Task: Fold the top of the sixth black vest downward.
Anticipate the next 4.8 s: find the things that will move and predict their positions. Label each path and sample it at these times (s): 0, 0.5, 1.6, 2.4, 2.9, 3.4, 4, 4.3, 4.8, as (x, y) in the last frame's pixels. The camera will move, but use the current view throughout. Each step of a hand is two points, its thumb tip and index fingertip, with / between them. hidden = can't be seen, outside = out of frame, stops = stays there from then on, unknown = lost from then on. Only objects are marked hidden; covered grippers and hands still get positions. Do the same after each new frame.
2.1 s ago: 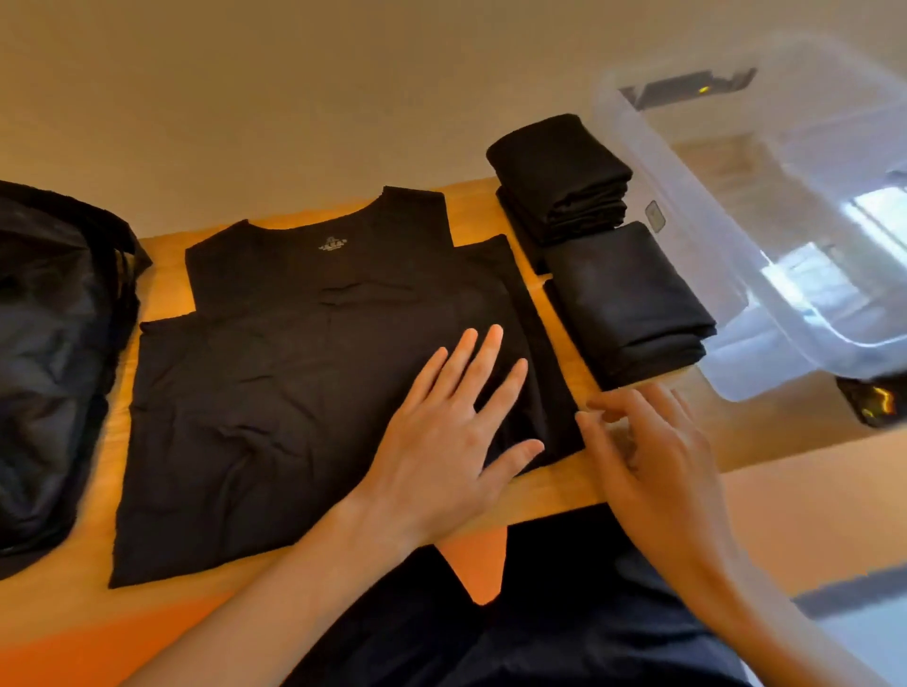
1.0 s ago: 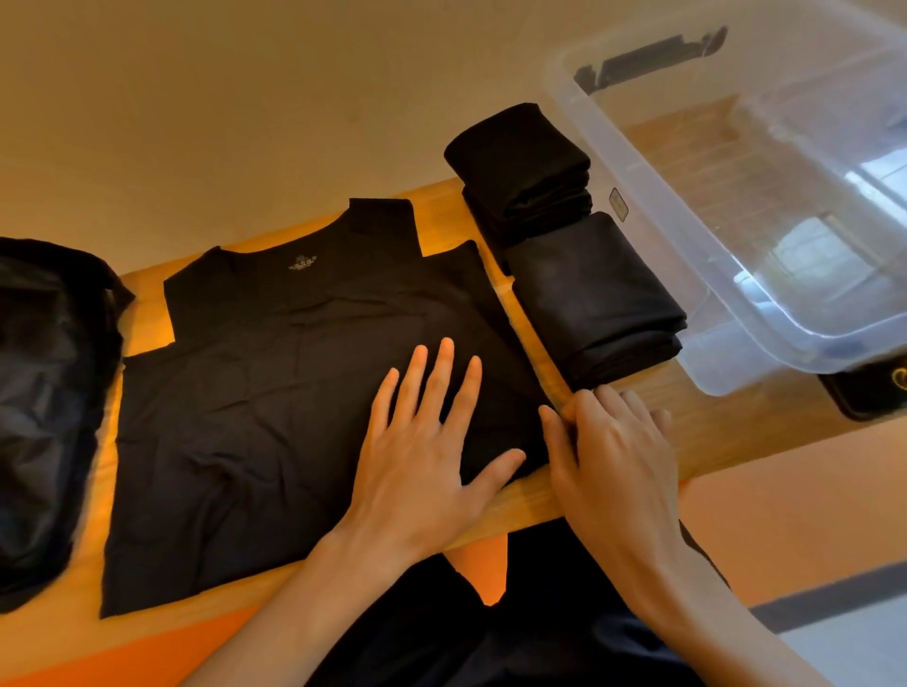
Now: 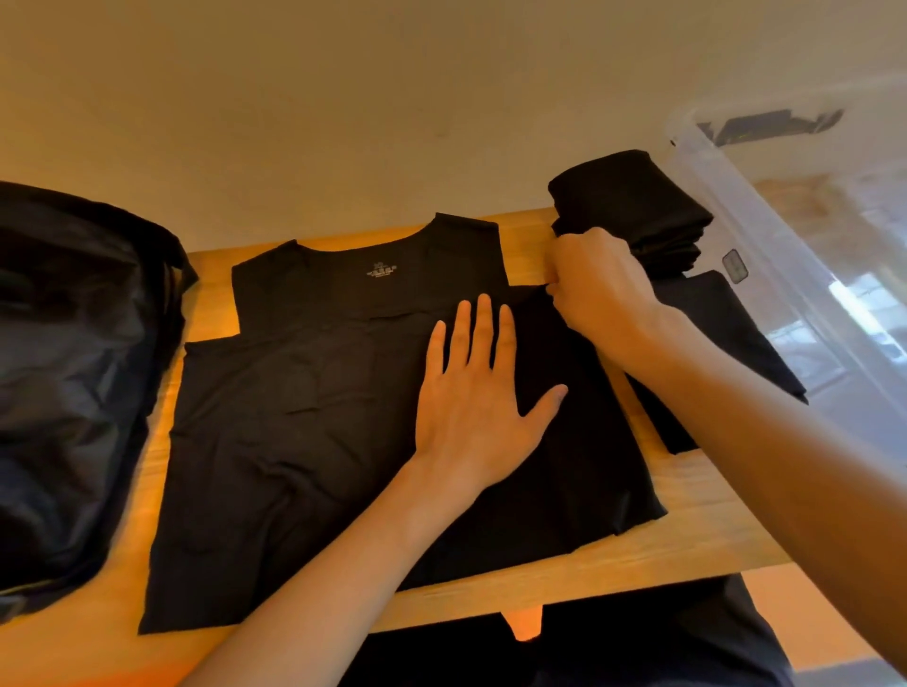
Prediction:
black vest: (390, 422) (382, 424) (411, 414) (411, 423) (408, 422) (419, 430) (424, 435) (418, 437) (406, 427)
left hand: (559, 378)/(504, 304) (531, 368)/(494, 302) (559, 283)/(554, 274) (588, 371)/(584, 291) (553, 395)/(549, 319) (387, 496)/(356, 411) (282, 554)/(247, 469) (264, 570)/(226, 485) (280, 673)/(247, 563)
right hand: (567, 278)/(570, 290) (568, 317)/(560, 301) (581, 527)/(607, 450) (601, 568)/(634, 471) (604, 582)/(631, 479) (607, 583)/(638, 475) (608, 593)/(657, 480) (615, 581)/(658, 471) (227, 373)/(199, 350)

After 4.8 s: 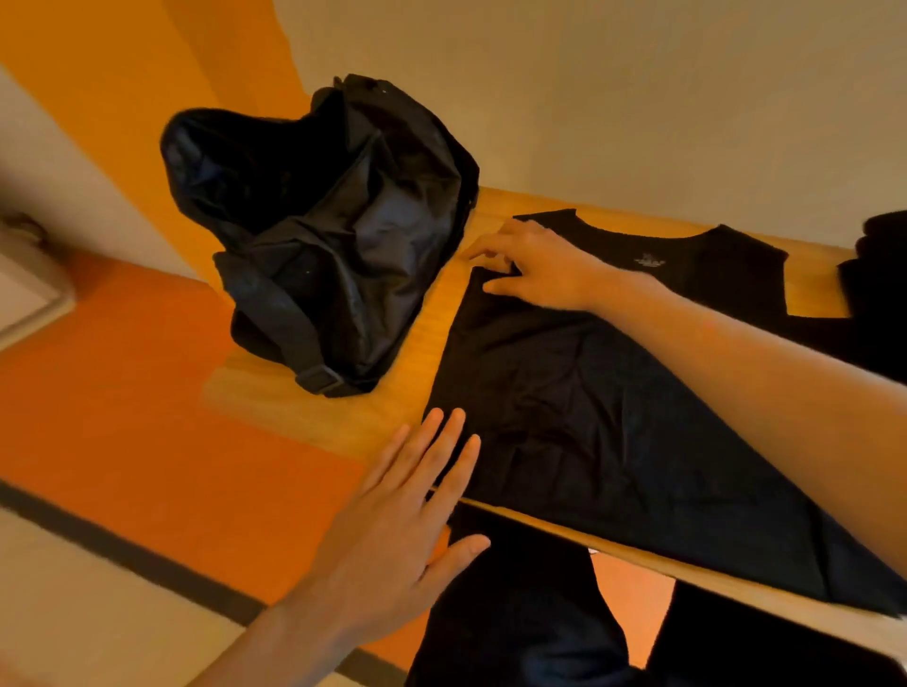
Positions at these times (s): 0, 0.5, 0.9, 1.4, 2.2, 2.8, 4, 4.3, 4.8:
left hand: (485, 530)/(478, 436) (451, 537)/(454, 451) (449, 515)/(435, 450) (416, 453)/(407, 458) (409, 474)/(402, 459) (423, 463)/(417, 451) (409, 410)/(383, 423) (523, 400)/(520, 337) (565, 323)/(553, 268)
right hand: (487, 287)/(470, 262) (473, 273)/(471, 270) (464, 265)/(457, 246) (562, 437)/(568, 368) (534, 516)/(543, 428) (529, 521)/(538, 437) (551, 520)/(554, 424) (700, 419)/(717, 357) (713, 326)/(735, 282)

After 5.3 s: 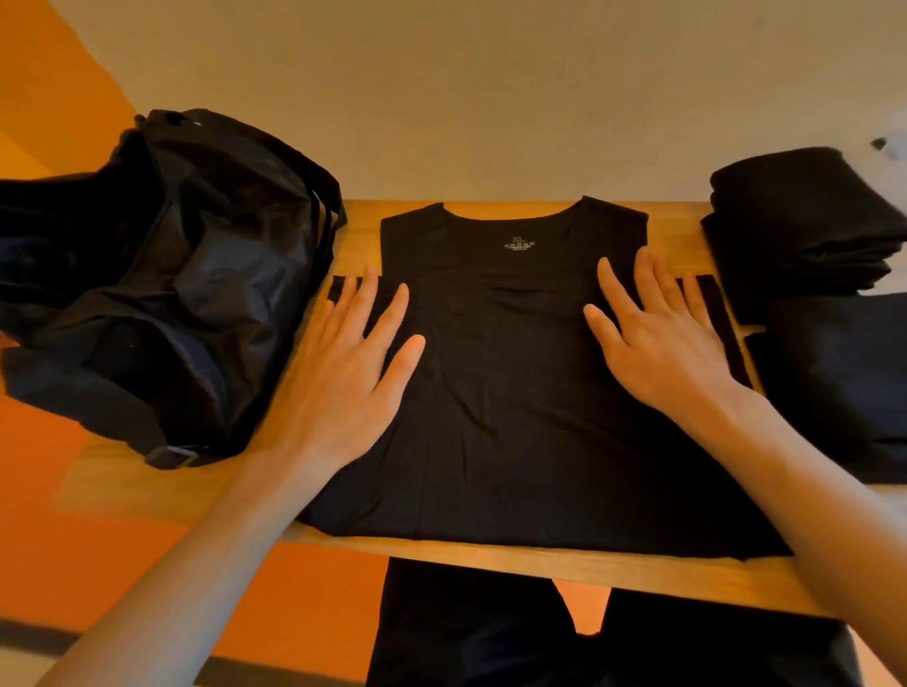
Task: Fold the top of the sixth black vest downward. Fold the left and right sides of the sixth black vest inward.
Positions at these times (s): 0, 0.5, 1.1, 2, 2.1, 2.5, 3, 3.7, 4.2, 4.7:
black vest: (524, 380) (523, 385) (523, 392) (521, 384) (520, 383) (524, 389) (517, 392) (522, 383) (530, 402) (524, 409)
left hand: (415, 336)/(399, 279) (268, 515)/(268, 498) (235, 510)/(248, 521) (504, 406)/(476, 323) (520, 446)/(488, 359) (439, 273)/(427, 259) (424, 213)/(416, 218) (414, 249)/(415, 234) (407, 345)/(414, 337) (473, 299)/(466, 248)
right hand: (593, 304)/(614, 252) (370, 535)/(365, 438) (379, 549)/(401, 448) (535, 343)/(532, 282) (487, 330)/(474, 279) (587, 192)/(595, 159) (599, 205)/(605, 203) (622, 233)/(625, 218) (637, 324)/(635, 305) (560, 287)/(562, 238)

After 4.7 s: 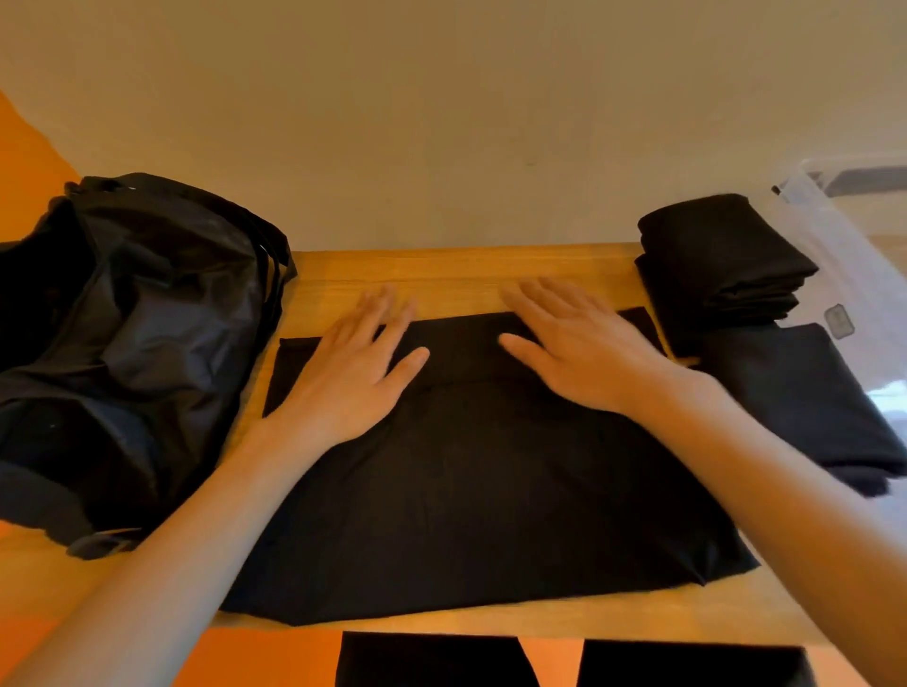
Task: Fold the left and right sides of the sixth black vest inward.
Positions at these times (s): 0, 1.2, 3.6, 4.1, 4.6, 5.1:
black vest: (482, 456) (479, 477) hidden (469, 449) (470, 417) (456, 418)
left hand: (424, 349)/(416, 298) (646, 583)/(613, 463) unknown
right hand: (506, 334)/(507, 285) (725, 520)/(743, 545) unknown

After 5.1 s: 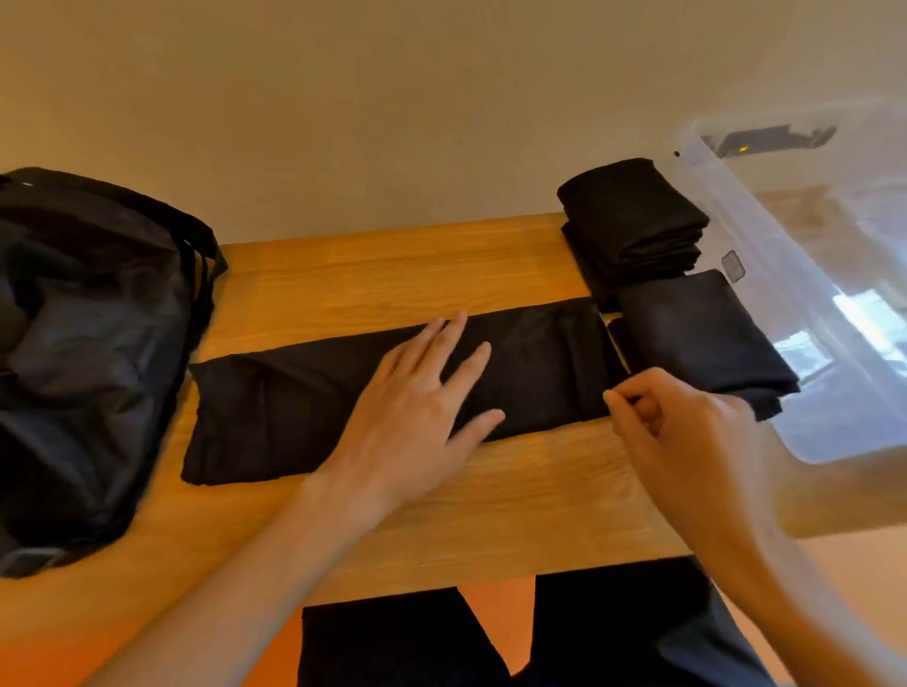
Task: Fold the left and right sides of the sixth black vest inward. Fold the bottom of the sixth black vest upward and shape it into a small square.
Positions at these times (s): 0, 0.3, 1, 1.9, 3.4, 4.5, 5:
black vest: (400, 390) (405, 390) (423, 392) (416, 392) (413, 392) (438, 395) (431, 396)
left hand: (495, 402)/(482, 335) (544, 422)/(542, 353) (540, 419)/(550, 363) (552, 416)/(546, 420) (395, 424)/(366, 352) (240, 461)/(215, 446) (239, 452)/(229, 459)
right hand: (611, 396)/(612, 401) (606, 404)/(609, 409) (652, 397)/(647, 416) (644, 402)/(638, 415) (541, 400)/(563, 326) (325, 420)/(332, 346) (329, 429)/(340, 358)

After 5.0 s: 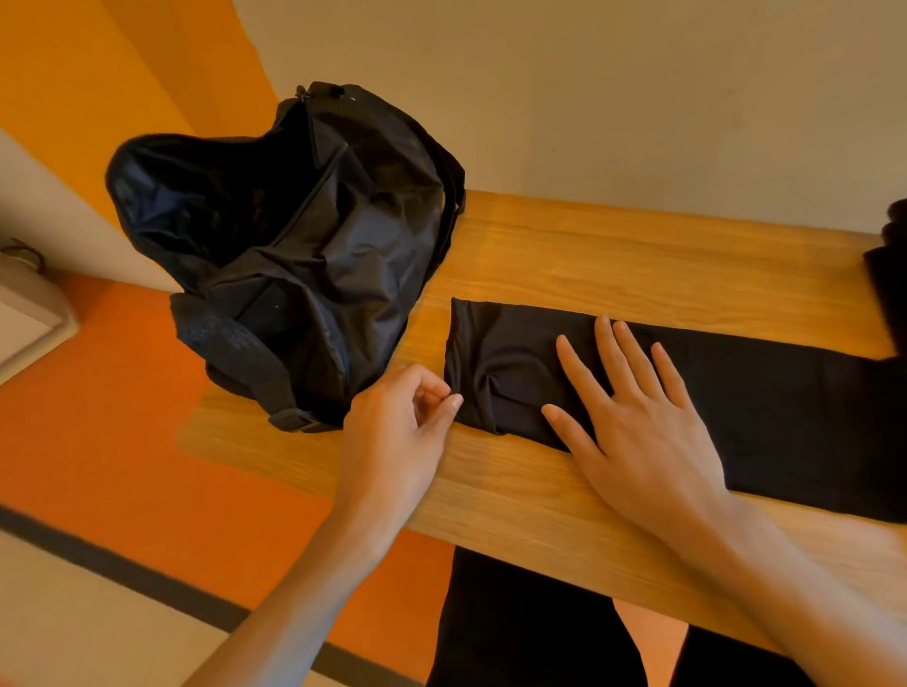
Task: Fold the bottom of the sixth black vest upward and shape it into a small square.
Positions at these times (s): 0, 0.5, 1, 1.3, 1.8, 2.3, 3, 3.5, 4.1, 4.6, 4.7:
left hand: (458, 390)/(449, 394) (429, 391)/(426, 402) (518, 410)/(488, 404) (448, 389)/(447, 402) (453, 400)/(444, 391) (431, 388)/(432, 383) (431, 380)/(423, 391) (439, 409)/(435, 420) (426, 402)/(427, 407) (420, 397)/(418, 382) (456, 395)/(440, 381)

